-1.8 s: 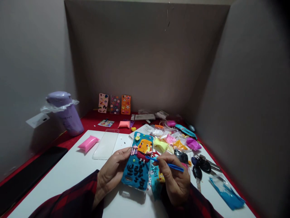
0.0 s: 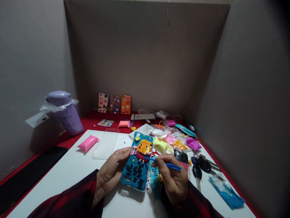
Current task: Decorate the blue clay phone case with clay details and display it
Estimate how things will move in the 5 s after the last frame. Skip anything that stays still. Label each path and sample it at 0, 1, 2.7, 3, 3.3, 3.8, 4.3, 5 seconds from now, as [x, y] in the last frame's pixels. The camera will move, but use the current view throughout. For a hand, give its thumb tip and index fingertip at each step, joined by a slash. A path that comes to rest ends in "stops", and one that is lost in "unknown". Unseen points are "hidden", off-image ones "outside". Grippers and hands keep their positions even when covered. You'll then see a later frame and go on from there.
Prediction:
blue clay-decorated phone case: [137, 162] [137, 161] [120, 137] [112, 122] [117, 118] [130, 134] stops
blue sculpting tool: [163, 163] [164, 162] [167, 157] [166, 156] [166, 154] [164, 154] stops
left hand: [137, 151]/[144, 144] [136, 150]/[143, 144] [114, 133]/[117, 129] [103, 121]/[106, 116] [107, 116]/[110, 110] [122, 130]/[127, 127] stops
right hand: [160, 161]/[157, 164] [161, 160]/[157, 164] [164, 154]/[159, 157] [164, 152]/[159, 155] [164, 151]/[160, 150] [158, 152]/[155, 148] [160, 152]/[156, 148] [159, 153]/[155, 150]

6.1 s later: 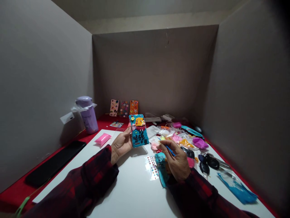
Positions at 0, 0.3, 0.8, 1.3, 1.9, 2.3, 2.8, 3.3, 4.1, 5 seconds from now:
blue clay-decorated phone case: [139, 130] [139, 130] [141, 132] [145, 135] [149, 137] [146, 132] [146, 133] stops
blue sculpting tool: [166, 146] [167, 148] [165, 150] [168, 151] [168, 150] [179, 146] [164, 157] stops
left hand: [133, 127]/[139, 124] [132, 127]/[140, 126] [134, 127]/[141, 126] [137, 129]/[148, 131] [144, 132]/[154, 135] [139, 128]/[150, 128] [140, 129]/[149, 128] [140, 130]/[149, 127] [141, 130]/[150, 129] [141, 131]/[151, 130]
right hand: [160, 145]/[160, 143] [161, 145]/[160, 144] [159, 146]/[158, 145] [160, 145]/[155, 145] [158, 144]/[159, 150] [175, 143]/[171, 140] [160, 158]/[153, 152] [159, 158]/[151, 154] [161, 157]/[154, 153] [159, 157]/[152, 155]

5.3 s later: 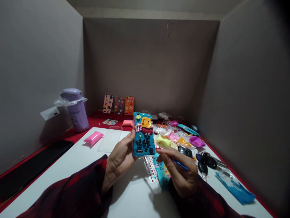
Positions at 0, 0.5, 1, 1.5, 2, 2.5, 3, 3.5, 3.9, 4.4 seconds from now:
right hand: [163, 157]/[157, 153] [162, 158]/[155, 156] [161, 159]/[154, 156] [161, 159]/[153, 157] [161, 158]/[154, 157] [161, 160]/[153, 157] stops

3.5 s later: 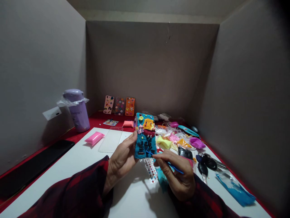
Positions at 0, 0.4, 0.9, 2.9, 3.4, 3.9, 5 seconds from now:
blue clay-decorated phone case: [146, 135] [146, 135] [146, 135] hidden [135, 134] [138, 134] [144, 138]
blue sculpting tool: [167, 162] [168, 162] [167, 162] [172, 158] [174, 155] [172, 152] [169, 153]
right hand: [160, 160]/[153, 159] [161, 160]/[153, 159] [160, 159]/[153, 160] [166, 155]/[162, 151] [166, 152]/[161, 149] [164, 150]/[160, 147] [161, 149]/[156, 145]

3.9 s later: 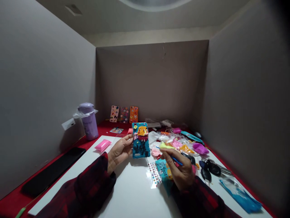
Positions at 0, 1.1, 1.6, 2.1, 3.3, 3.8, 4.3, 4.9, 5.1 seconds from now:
blue clay-decorated phone case: [141, 140] [146, 143] [148, 145] [148, 146] [146, 147] [146, 147] [146, 147] [143, 143] [141, 143]
blue sculpting tool: [172, 156] [169, 156] [168, 159] [168, 158] [170, 156] [171, 155] [171, 156] [177, 154] [184, 149]
left hand: [135, 138]/[138, 134] [140, 140]/[144, 135] [141, 142]/[145, 134] [142, 143]/[149, 138] [142, 141]/[149, 139] [142, 141]/[149, 140] [142, 141]/[148, 139] [139, 140]/[143, 135] [137, 140]/[141, 135]
right hand: [164, 154]/[161, 151] [162, 153]/[158, 150] [160, 155]/[155, 153] [160, 154]/[155, 153] [165, 155]/[161, 151] [166, 153]/[162, 150] [166, 153]/[162, 149] [172, 151]/[168, 146] [180, 147]/[176, 140]

